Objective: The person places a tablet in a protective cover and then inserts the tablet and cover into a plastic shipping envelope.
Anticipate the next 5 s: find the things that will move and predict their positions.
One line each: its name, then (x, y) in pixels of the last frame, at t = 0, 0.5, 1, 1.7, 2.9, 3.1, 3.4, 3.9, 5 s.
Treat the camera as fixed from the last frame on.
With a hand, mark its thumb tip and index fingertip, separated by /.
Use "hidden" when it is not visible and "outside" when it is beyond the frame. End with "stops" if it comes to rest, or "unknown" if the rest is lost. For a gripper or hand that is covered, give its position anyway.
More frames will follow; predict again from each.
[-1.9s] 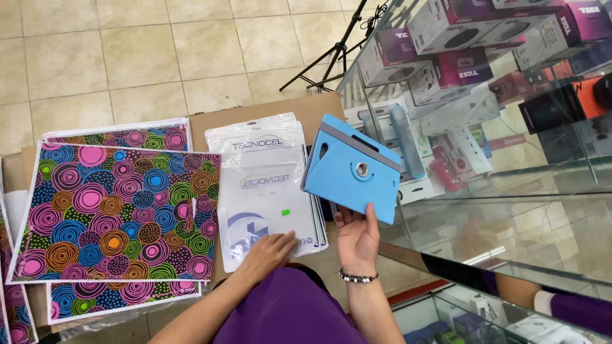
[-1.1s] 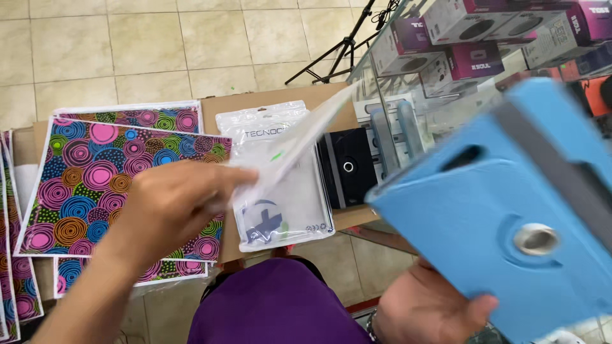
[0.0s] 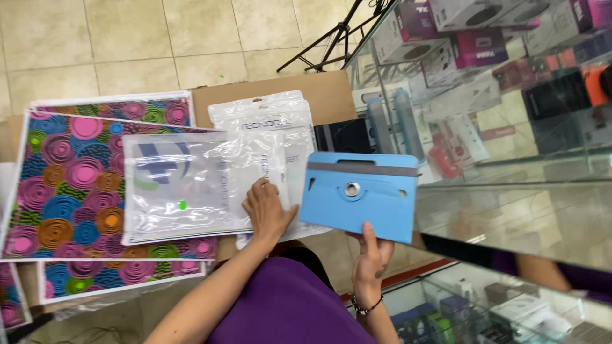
blue tablet case: (359, 195) (331, 178) (318, 168) (235, 213) hidden hidden (191, 237) (195, 244) (183, 250)
clear Tecnocel zip pouch: (206, 186) (184, 179) (191, 184) (239, 214) (161, 286) (191, 279) (187, 210) (188, 220) (176, 228)
left hand: (297, 206)/(276, 194) (267, 205)/(255, 200) (272, 202)/(263, 203) (292, 195)/(292, 196) (72, 295)/(99, 255) (93, 283)/(130, 247) (136, 169)/(145, 163) (142, 177)/(137, 185) (144, 190)/(145, 164)
right hand: (368, 225)/(383, 210) (358, 179)/(356, 177) (338, 177)/(352, 162) (313, 192)/(293, 186) (237, 248)/(244, 226) (274, 240)/(284, 169) (226, 151)/(225, 126) (162, 171)/(157, 156) (181, 179)/(179, 174)

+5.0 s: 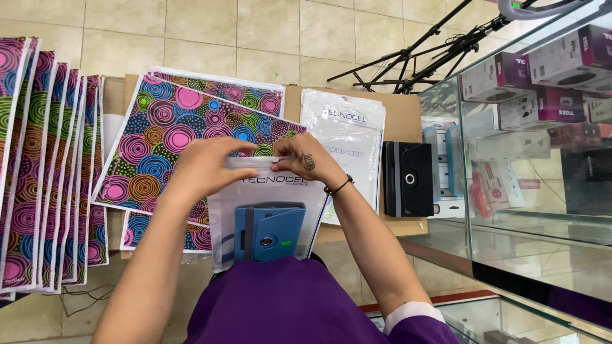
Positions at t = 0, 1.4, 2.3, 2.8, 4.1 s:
blue tablet case: (269, 233) (268, 232) (271, 230) (287, 209) (351, 185)
clear Tecnocel zip pouch: (266, 212) (264, 208) (264, 204) (303, 174) (384, 162)
colorful circle-patterned plastic bag: (196, 151) (196, 151) (196, 151) (196, 151) (183, 156)
left hand: (256, 173)/(256, 149) (293, 167)/(289, 163) (305, 159)/(303, 158) (360, 140)/(362, 108) (245, 197)/(250, 192)
right hand: (273, 169)/(272, 164) (304, 166)/(305, 156) (319, 161)/(322, 162) (303, 219)/(303, 206) (363, 204)/(379, 200)

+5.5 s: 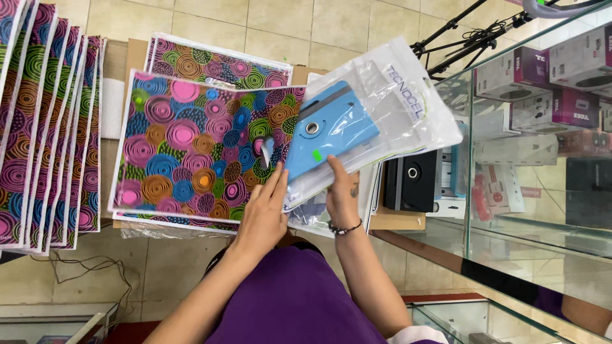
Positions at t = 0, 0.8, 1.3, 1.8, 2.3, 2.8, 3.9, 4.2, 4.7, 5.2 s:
blue tablet case: (327, 129) (280, 139) (266, 122) hidden hidden hidden hidden hidden hidden hidden
clear Tecnocel zip pouch: (363, 124) (316, 133) (294, 69) hidden hidden hidden hidden hidden hidden hidden
colorful circle-patterned plastic bag: (206, 151) (203, 192) (233, 145) (238, 110) (144, 204) outside (9, 98) stops
colorful circle-patterned plastic bag: (220, 69) (220, 69) (220, 69) (220, 69) (220, 69) (220, 69) (220, 69) (220, 69) (199, 128) (220, 104)
left hand: (276, 217)/(286, 171) (246, 108)/(245, 107) (171, 52)/(126, 58) (29, 85)/(7, 61) outside outside (257, 218)/(269, 209) (245, 216)/(252, 210) (239, 220)/(243, 212) (53, 98)/(78, 93)
right hand: (327, 154)/(346, 151) (265, 181)/(287, 183) (322, 166)/(348, 147) (363, 138)/(397, 96) (109, 126)/(120, 30) outside (267, 201)/(268, 200) (296, 211)/(307, 207) (293, 192)/(273, 177) (291, 96)/(265, 80)

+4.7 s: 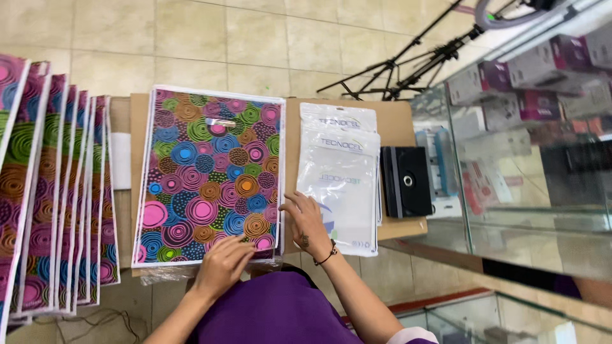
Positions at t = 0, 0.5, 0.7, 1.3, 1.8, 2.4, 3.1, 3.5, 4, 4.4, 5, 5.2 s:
colorful circle-patterned plastic bag: (210, 177) (234, 157) (205, 150) (213, 179) (192, 178) stops
black tablet case: (406, 182) (406, 182) (406, 182) (406, 182) (406, 182) (406, 184) (414, 199) (428, 178) (522, 198) (460, 206) (406, 210) (380, 213)
clear Tecnocel zip pouch: (338, 194) (338, 194) (338, 194) (338, 194) (338, 194) (338, 194) (338, 194) (330, 189) (325, 166) (259, 183) stops
left hand: (254, 256)/(257, 248) (106, 184)/(122, 174) (108, 233)/(123, 183) (217, 207)/(207, 179) (361, 235)/(368, 221) (393, 191)/(371, 201) (380, 191)/(386, 215) (365, 248)/(368, 243) (303, 202)/(318, 215) (166, 204)/(191, 196) (325, 228)/(319, 216) (321, 222)/(319, 224)
right hand: (301, 222)/(281, 210) (297, 142)/(273, 132) (263, 215)/(232, 196) (204, 246)/(210, 229) (381, 277)/(396, 280) (463, 251)/(461, 251) (430, 209)/(424, 203) (438, 201)/(431, 190) (512, 243)/(500, 214) (454, 246)/(444, 226) (416, 233)/(417, 237) (400, 228)/(398, 221)

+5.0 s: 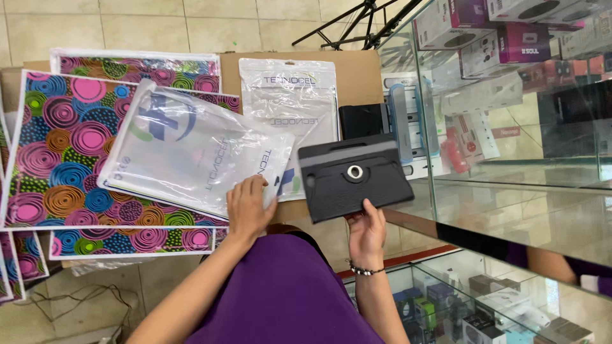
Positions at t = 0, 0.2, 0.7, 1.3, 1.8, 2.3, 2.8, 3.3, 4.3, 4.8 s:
black tablet case: (355, 176) (335, 178) (321, 167) (315, 156) (220, 190) (214, 187) (227, 199) (245, 216) (243, 217) (236, 219)
clear Tecnocel zip pouch: (196, 153) (193, 152) (190, 152) (202, 185) (224, 196) (217, 183) (212, 165) (244, 186) (252, 194) (251, 188)
left hand: (274, 199)/(266, 186) (267, 193)/(266, 195) (265, 184)/(263, 186) (288, 185)/(285, 188) (273, 177)/(268, 185) (221, 109)/(220, 92) (91, 168)/(100, 173) (149, 178)/(135, 199) (198, 199)/(187, 209) (194, 191)/(195, 189)
right hand: (368, 200)/(367, 204) (357, 194)/(356, 186) (338, 177)/(342, 162) (321, 177)/(370, 147) (284, 200)/(281, 182) (275, 204)/(264, 181) (309, 175)/(322, 131) (320, 143)/(333, 107) (252, 179)/(236, 156) (236, 172)/(240, 168)

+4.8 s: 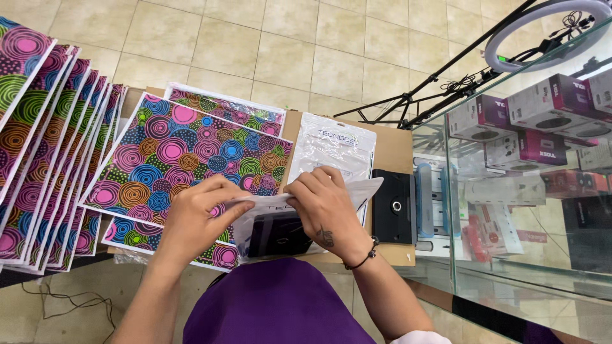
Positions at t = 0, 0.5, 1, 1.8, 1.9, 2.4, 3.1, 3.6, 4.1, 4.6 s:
black tablet case: (279, 233) (286, 238) (289, 238) (288, 237) (289, 237) (299, 236) (302, 237) (308, 237) (314, 237) (314, 240)
clear Tecnocel zip pouch: (292, 215) (296, 220) (288, 223) (292, 222) (291, 221) (291, 219) (293, 219) (297, 218) (304, 220) (307, 224)
left hand: (252, 202)/(252, 202) (254, 215)/(253, 212) (260, 205)/(260, 201) (296, 214)/(290, 198) (303, 206)/(300, 199) (312, 205)/(310, 202) (318, 205)/(315, 197) (324, 198)/(321, 199) (332, 202)/(330, 198) (335, 203)/(323, 205)
right hand: (286, 197)/(290, 194) (283, 202)/(289, 200) (304, 195)/(309, 192) (309, 198)/(317, 198) (308, 200)/(316, 198) (323, 199)/(332, 200) (338, 197)/(342, 188) (339, 198)/(344, 189) (343, 199)/(346, 194) (336, 201)/(342, 201)

